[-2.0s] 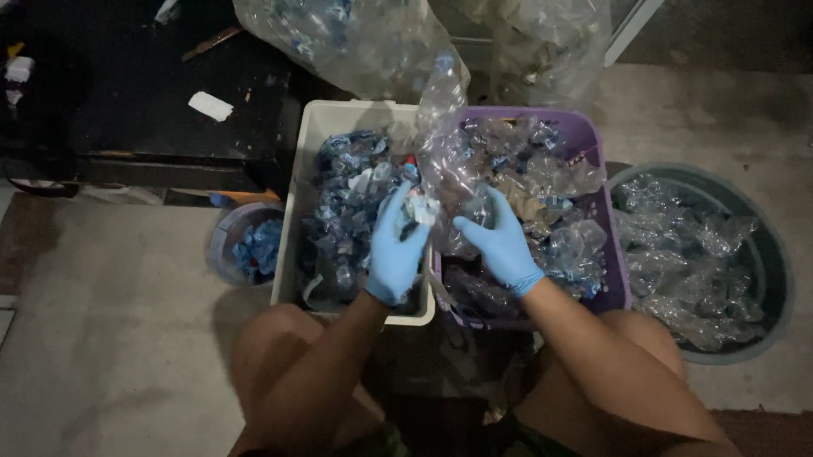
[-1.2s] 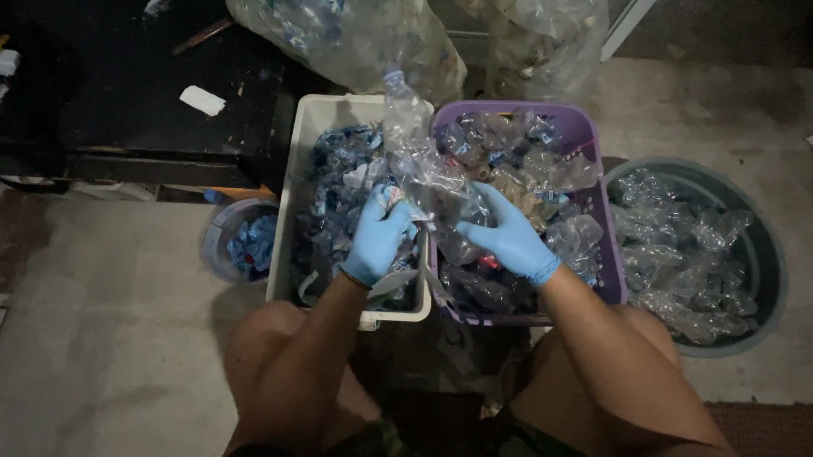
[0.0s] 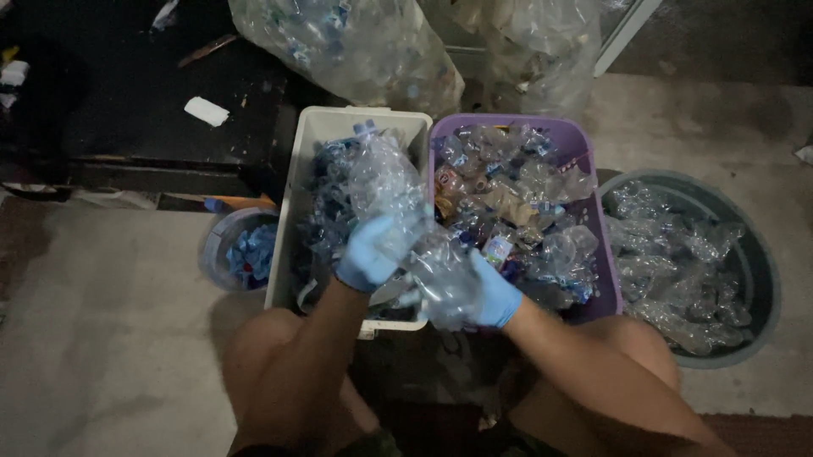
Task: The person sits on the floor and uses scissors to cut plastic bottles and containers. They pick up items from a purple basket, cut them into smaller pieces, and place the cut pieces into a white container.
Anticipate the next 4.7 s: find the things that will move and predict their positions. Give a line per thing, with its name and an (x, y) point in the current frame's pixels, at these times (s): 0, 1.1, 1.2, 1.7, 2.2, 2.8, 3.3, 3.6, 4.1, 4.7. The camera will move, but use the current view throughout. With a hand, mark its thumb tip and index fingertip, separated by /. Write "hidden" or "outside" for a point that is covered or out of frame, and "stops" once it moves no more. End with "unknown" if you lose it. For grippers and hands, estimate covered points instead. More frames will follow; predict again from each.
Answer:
large clear plastic bottle: (409, 228) (408, 242) (411, 247) (391, 313) (398, 255) (411, 230) (416, 254) (412, 255) (404, 226) (420, 238)
left hand: (397, 208)/(406, 206) (439, 198)/(389, 188) (407, 212)/(398, 193) (341, 266)/(408, 208) (398, 198)/(374, 190) (431, 184)/(403, 153) (387, 223)/(422, 190) (408, 209)/(405, 209) (420, 223)/(396, 215) (415, 192)/(410, 186)
right hand: (470, 251)/(421, 248) (411, 314)/(406, 273) (405, 323)/(401, 280) (439, 384)/(411, 362) (402, 305)/(406, 277) (400, 270)/(409, 241) (404, 302)/(397, 272) (405, 292)/(404, 269) (423, 262)/(430, 254) (414, 268)/(428, 243)

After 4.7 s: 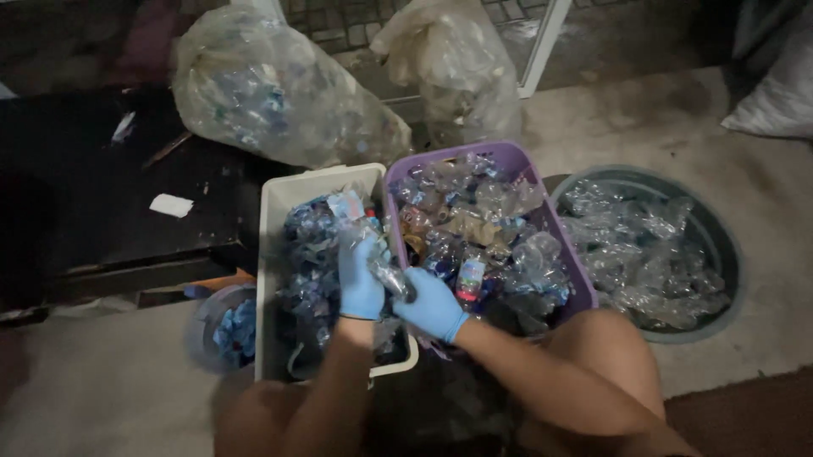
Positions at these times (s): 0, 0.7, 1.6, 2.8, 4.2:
large clear plastic bottle: (389, 275) (596, 195) hidden hidden hidden
left hand: (374, 234)/(369, 230) (394, 274)/(396, 261) (443, 285)/(446, 275) (438, 317)/(434, 304) (377, 267)/(377, 247)
right hand: (390, 304)/(398, 278) (591, 210)/(599, 212) (697, 259)/(698, 262) (412, 211)/(408, 176) (442, 345)/(440, 325)

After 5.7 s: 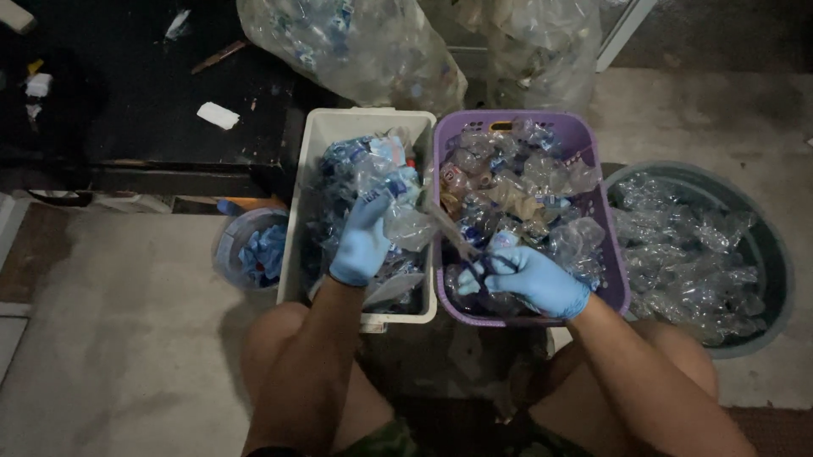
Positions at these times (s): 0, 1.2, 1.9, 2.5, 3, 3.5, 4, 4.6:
small clear plastic bottle: (396, 209) (385, 201) (399, 211) (453, 234) (465, 231) (461, 233) stops
blue bottle label: (385, 189) (372, 184) (391, 192) (448, 214) (465, 215) (461, 212) (430, 222) (430, 219)
dark-handled scissors: (465, 249) (462, 286) (445, 285) hidden hidden hidden (448, 281) (448, 281)
left hand: (397, 183)/(406, 167) (389, 193)/(390, 172) (396, 200)/(406, 163) (442, 213)/(439, 190) (457, 226)/(451, 215) (432, 217)/(429, 213) (421, 211)/(418, 205) (427, 216)/(428, 212)
right hand: (474, 286)/(508, 278) (468, 294)/(476, 291) (443, 311)/(456, 295) (470, 220)/(460, 212) (461, 217)/(460, 208) (467, 215)/(461, 207) (465, 220)/(462, 202) (462, 228)/(459, 213)

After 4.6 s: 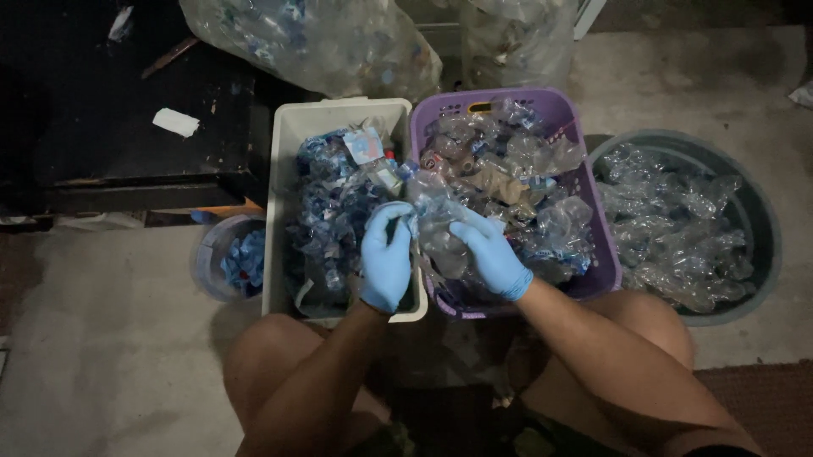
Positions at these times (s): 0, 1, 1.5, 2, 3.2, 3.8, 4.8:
small clear plastic bottle: (440, 226) (438, 213) (454, 220) (429, 240) (402, 254) (407, 236) (417, 276)
blue bottle label: (412, 218) (406, 223) (356, 191) hidden hidden hidden hidden
left hand: (408, 215)/(409, 210) (438, 222)/(424, 211) (376, 201)/(353, 178) (438, 231)/(411, 191) (399, 209)/(401, 208) (421, 228)/(407, 224) (419, 228)/(422, 220)
right hand: (446, 224)/(441, 208) (429, 244)/(444, 185) (455, 223)/(463, 191) (430, 258)/(429, 216) (402, 284)/(400, 274) (409, 281)/(417, 267) (425, 296)/(394, 304)

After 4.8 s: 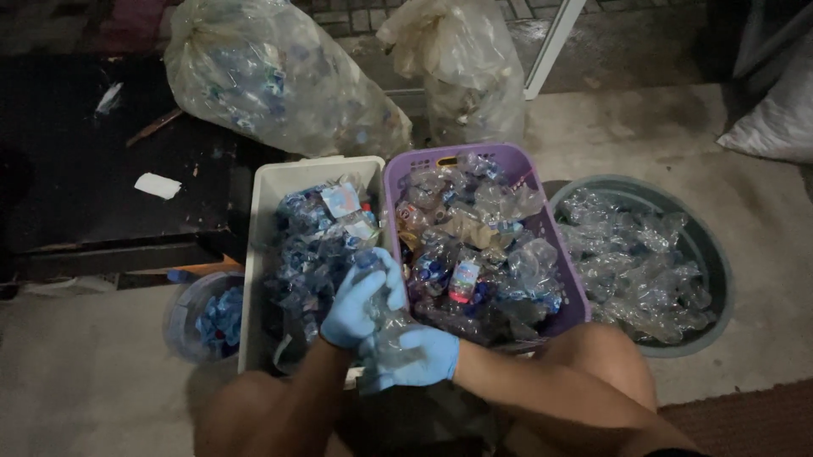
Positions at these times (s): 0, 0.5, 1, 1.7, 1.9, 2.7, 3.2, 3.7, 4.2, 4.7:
small clear plastic bottle: (385, 320) (386, 267) (382, 275) (601, 208) hidden hidden hidden hidden hidden hidden
crumpled clear bottle with blue label: hidden hidden hidden hidden hidden hidden hidden (454, 219) (427, 236) (404, 283)
left hand: (384, 273)/(387, 266) (396, 248)/(374, 249) (387, 253)/(369, 264) (404, 282)/(409, 272) (422, 283)/(428, 275) (450, 337)/(454, 320) (438, 344)/(439, 326) (434, 345)/(437, 327) (424, 275)/(402, 262) (392, 253)/(385, 247)
right hand: (395, 339)/(365, 350) (385, 304)/(394, 289) (400, 307)/(403, 294) (595, 229)/(594, 224) (639, 259)/(621, 269) (528, 208)/(532, 204) (462, 238)/(456, 219) (451, 241)/(453, 227) (449, 224)/(450, 224) (405, 314)/(412, 294)

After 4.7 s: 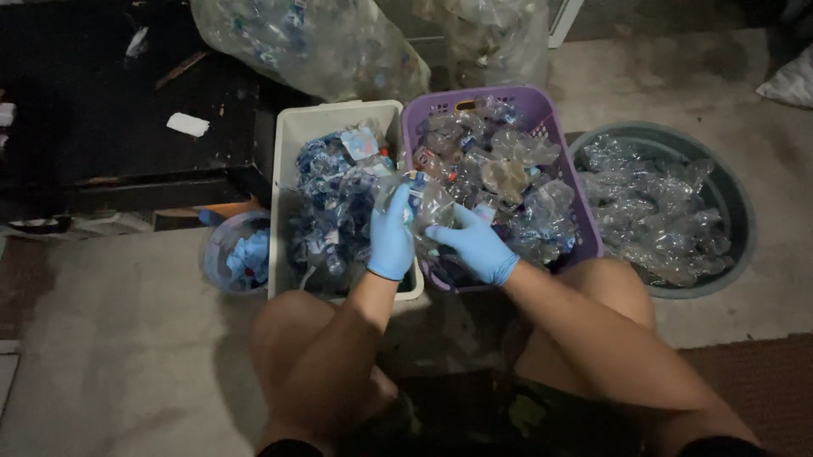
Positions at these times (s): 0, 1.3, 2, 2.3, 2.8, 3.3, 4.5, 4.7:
dark-handled scissors: hidden (431, 262) (435, 200) (432, 202) (421, 207) (426, 205) (429, 247) (427, 246)
crumpled clear bottle with blue label: (419, 203) (377, 193) (364, 199) (364, 196) (364, 197) (366, 198) (355, 192) (358, 192)
left hand: (408, 172)/(402, 170) (348, 164)/(371, 146) (332, 168)/(369, 155) (329, 166)/(358, 150) (349, 175)/(360, 151) (367, 164)/(367, 142) (339, 162)/(329, 149) (343, 164)/(332, 150)
right hand: (420, 231)/(427, 216) (433, 285)/(436, 269) (444, 227)/(437, 207) (450, 243)/(425, 217) (448, 233)/(433, 221) (460, 229)/(437, 219) (424, 289)/(422, 246) (416, 294)/(423, 251)

